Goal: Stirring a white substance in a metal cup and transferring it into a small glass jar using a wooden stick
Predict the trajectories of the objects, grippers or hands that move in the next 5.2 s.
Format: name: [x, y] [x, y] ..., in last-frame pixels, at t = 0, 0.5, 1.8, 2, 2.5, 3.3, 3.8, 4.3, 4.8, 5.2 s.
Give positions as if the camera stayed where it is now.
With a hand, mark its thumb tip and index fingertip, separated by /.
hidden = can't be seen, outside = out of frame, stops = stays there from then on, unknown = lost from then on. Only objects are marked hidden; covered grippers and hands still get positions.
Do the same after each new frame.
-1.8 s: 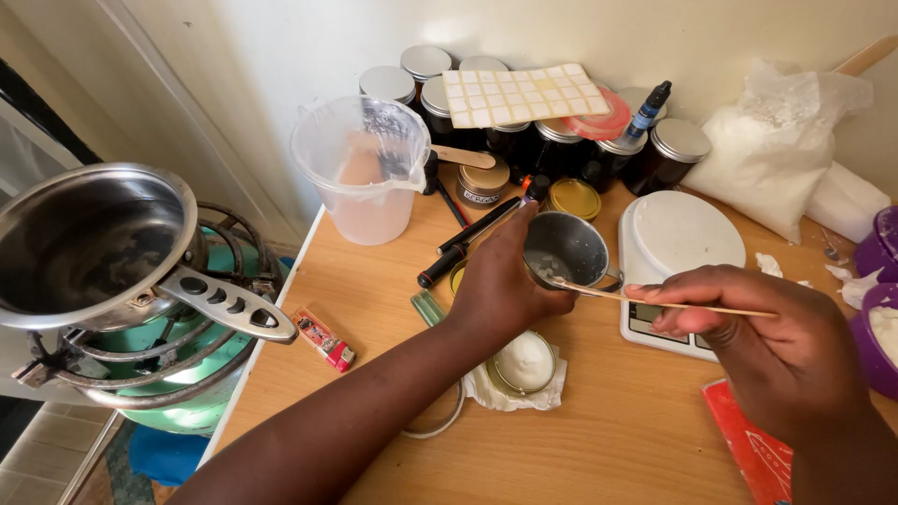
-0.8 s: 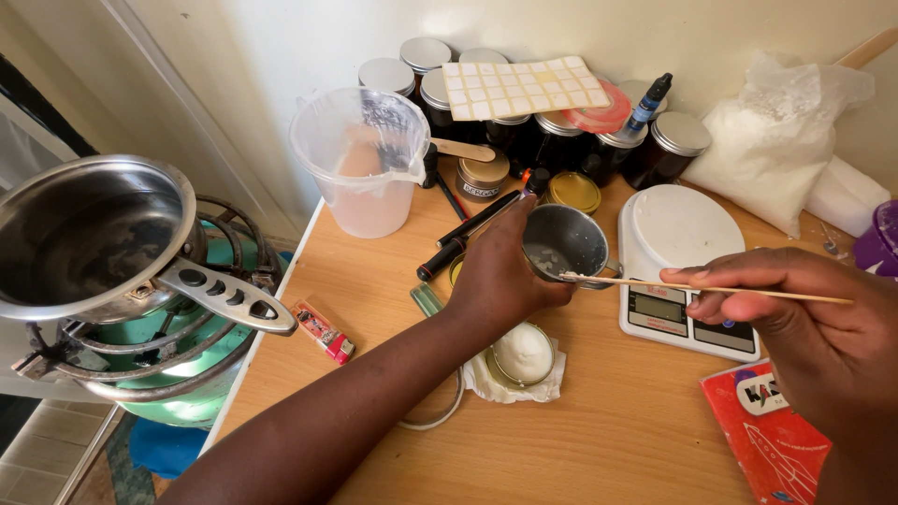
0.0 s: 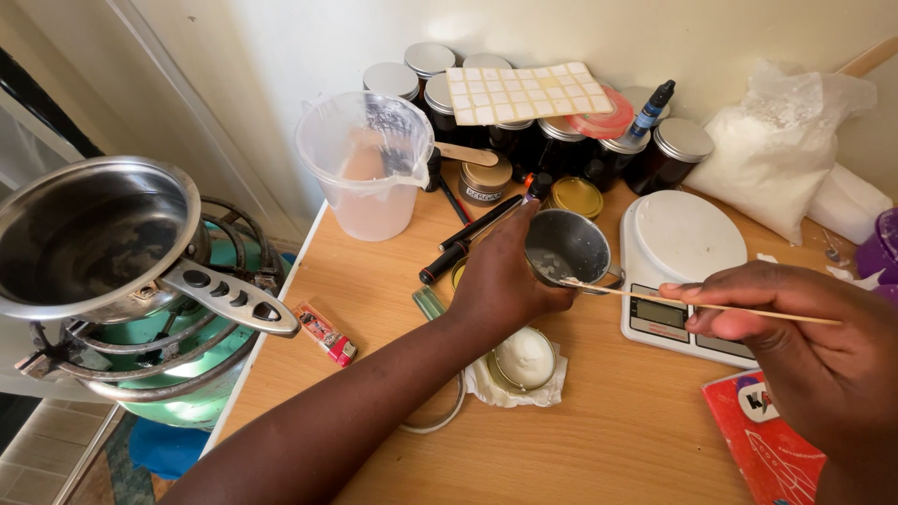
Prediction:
wooden stick: [699, 304] [690, 285] [703, 252] [701, 255] [709, 271] [715, 257] [645, 322] [636, 335] stops
gold metal lid: [459, 276] [459, 276] [459, 276] [459, 276] [459, 276] [459, 276] [459, 276] [484, 278] [567, 270] [576, 230]
left hand: [573, 293]/[536, 202] [575, 293]/[535, 201] [575, 293]/[538, 203] [575, 292]/[537, 202] [574, 292]/[539, 203] [549, 391]/[512, 292] [527, 415]/[517, 307] [461, 307]/[460, 316] [507, 281]/[529, 284] [544, 229]/[544, 226]
right hand: [730, 305]/[689, 297] [707, 297]/[686, 295] [756, 221]/[746, 232] [753, 231]/[737, 232] [747, 266]/[743, 248] [808, 201]/[752, 221] [712, 298]/[707, 284] [673, 313]/[657, 298] [666, 315]/[647, 304] [667, 315]/[647, 305]

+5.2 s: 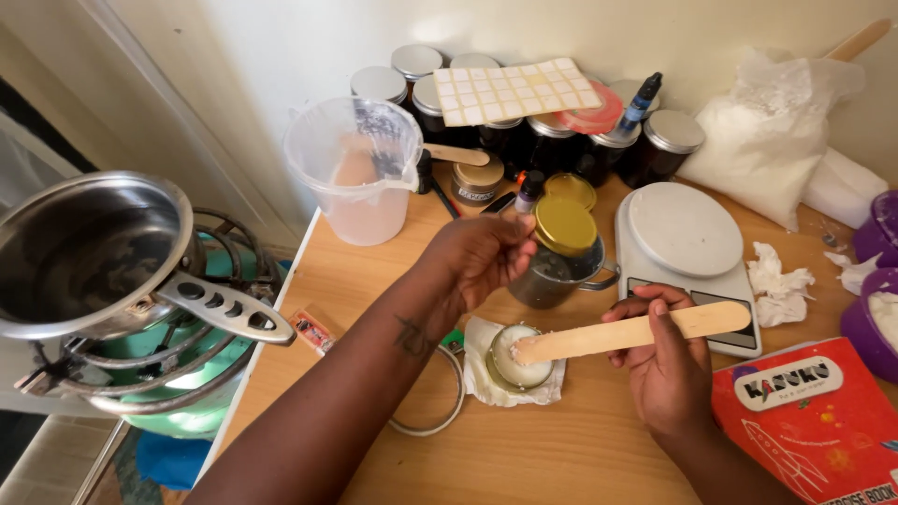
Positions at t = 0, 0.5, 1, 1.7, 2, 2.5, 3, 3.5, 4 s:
wooden stick: [631, 332] [631, 332] [635, 335] [650, 308] [662, 290] [647, 289] [662, 295] [655, 294] [638, 293]
gold metal lid: [564, 224] [491, 190] [483, 268] [467, 261] stops
left hand: [534, 225]/[534, 221] [454, 223]/[466, 231] [447, 287]/[459, 290] [525, 403]/[517, 324] [522, 401]/[512, 325] [527, 397]/[514, 328] [534, 389]/[514, 322] [526, 406]/[514, 323] [521, 398]/[516, 323]
right hand: [659, 306]/[639, 296] [654, 305]/[633, 296] [652, 307]/[633, 296] [699, 287]/[661, 260] [707, 258]/[667, 238] [702, 249]/[661, 229] [723, 261]/[681, 240] [704, 267]/[667, 246] [677, 263]/[664, 229]

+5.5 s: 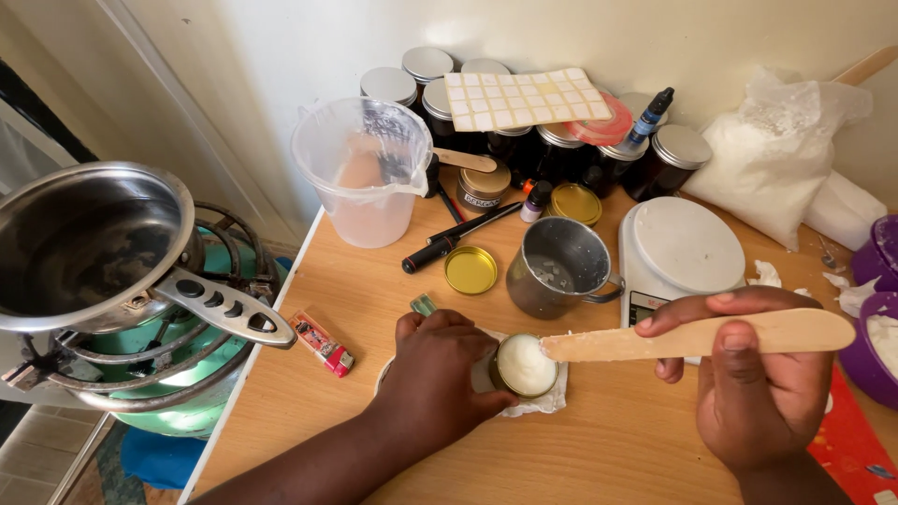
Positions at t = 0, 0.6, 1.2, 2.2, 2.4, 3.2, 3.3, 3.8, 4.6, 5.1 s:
wooden stick: [696, 338] [676, 345] [681, 328] [608, 319] [621, 309] [687, 301] [683, 301] [687, 310] [727, 310] [691, 325]
left hand: [511, 406]/[496, 371] [507, 392]/[510, 358] [514, 400]/[514, 315] [519, 402]/[518, 341] [520, 403]/[517, 341] [521, 404]/[515, 338] [521, 404]/[515, 338] [519, 403]/[515, 336] [543, 408]/[563, 311] [537, 401]/[525, 297]
right hand: [736, 332]/[721, 307] [707, 342]/[684, 314] [718, 312]/[744, 268] [652, 273]/[650, 270] [665, 267]/[666, 264] [737, 271]/[751, 256] [731, 271]/[744, 258] [735, 290]/[754, 275] [816, 287]/[818, 272] [734, 302]/[750, 283]

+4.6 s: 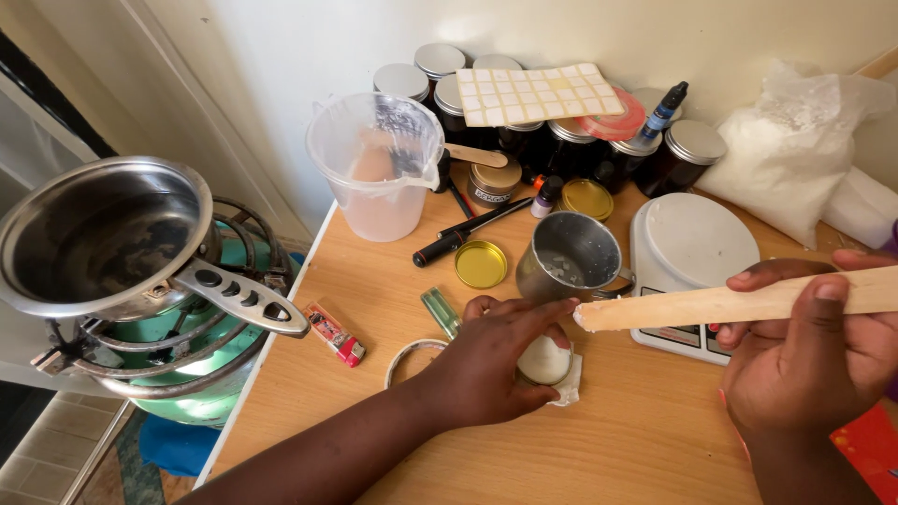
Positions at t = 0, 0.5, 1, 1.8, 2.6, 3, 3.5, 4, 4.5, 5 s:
wooden stick: [741, 303] [704, 317] [698, 323] [664, 305] [624, 308] [674, 306] [688, 311] [676, 304] [647, 306] [636, 303]
left hand: [553, 401]/[574, 304] [547, 393]/[536, 290] [548, 386]/[540, 288] [535, 401]/[530, 300] [540, 406]/[532, 299] [530, 397]/[532, 297] [534, 397]/[533, 297] [534, 398]/[534, 298] [534, 397]/[532, 297] [541, 395]/[530, 312]
right hand: [832, 279]/[835, 264] [747, 294]/[764, 276] [736, 309]/[755, 285] [702, 271]/[716, 262] [668, 276]/[678, 268] [714, 274]/[733, 259] [723, 279]/[745, 272] [716, 271]/[732, 265] [688, 273]/[694, 270] [670, 279]/[658, 272]

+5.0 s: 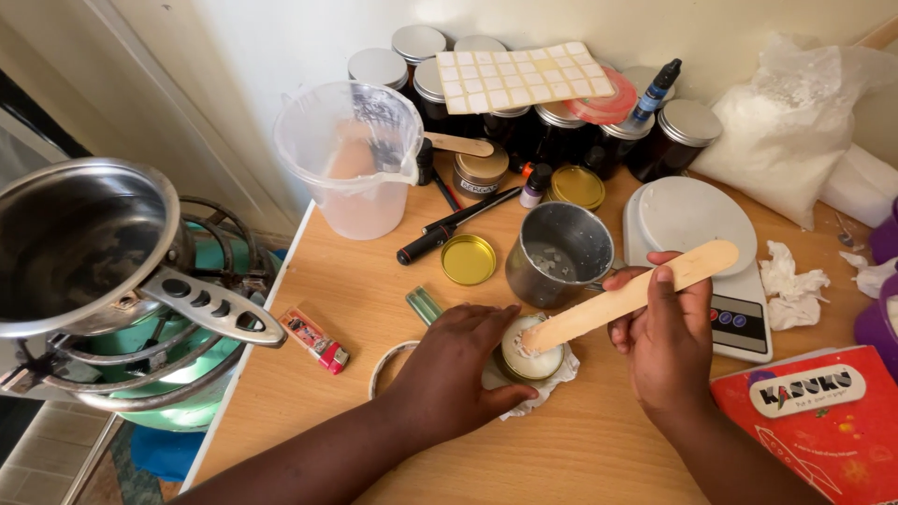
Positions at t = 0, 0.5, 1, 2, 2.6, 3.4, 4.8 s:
wooden stick: [630, 297] [632, 302] [633, 295] [634, 295] [633, 296] [632, 296] [680, 283]
right hand: [665, 271]/[652, 264] [663, 279]/[652, 271] [662, 272]/[652, 265] [666, 273]/[653, 264] [663, 273]/[651, 264] [662, 273]/[650, 266] [686, 266]/[687, 258]

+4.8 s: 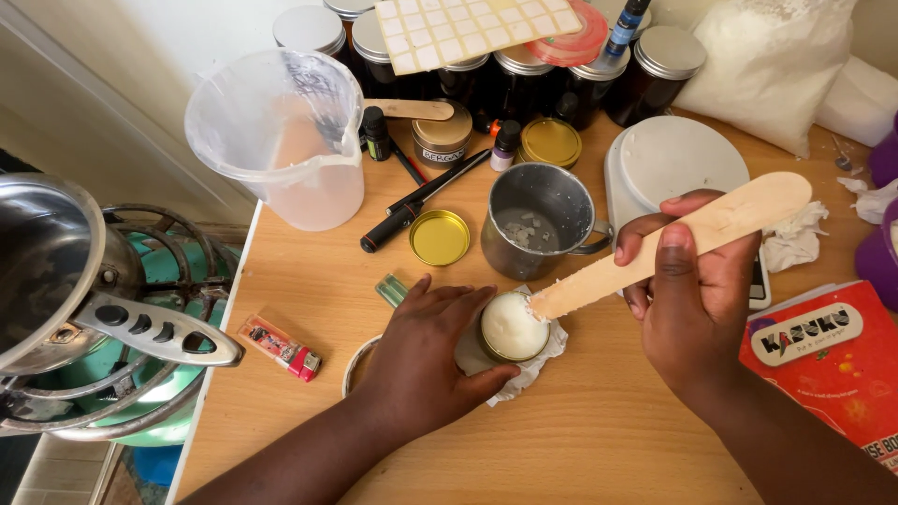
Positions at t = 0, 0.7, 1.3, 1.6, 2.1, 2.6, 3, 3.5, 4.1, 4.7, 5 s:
wooden stick: [669, 247] [641, 253] [666, 251] [672, 251] [662, 248] [635, 260] [616, 267] [616, 264] [657, 245] [619, 262] [673, 249]
right hand: [675, 227]/[675, 218] [656, 228]/[656, 223] [681, 226]/[677, 216] [680, 227]/[678, 216] [675, 223]/[673, 217] [651, 228]/[649, 225] [635, 233]/[631, 230] [641, 229]/[635, 227] [673, 219]/[668, 217] [639, 236]/[636, 231] [684, 225]/[680, 220]

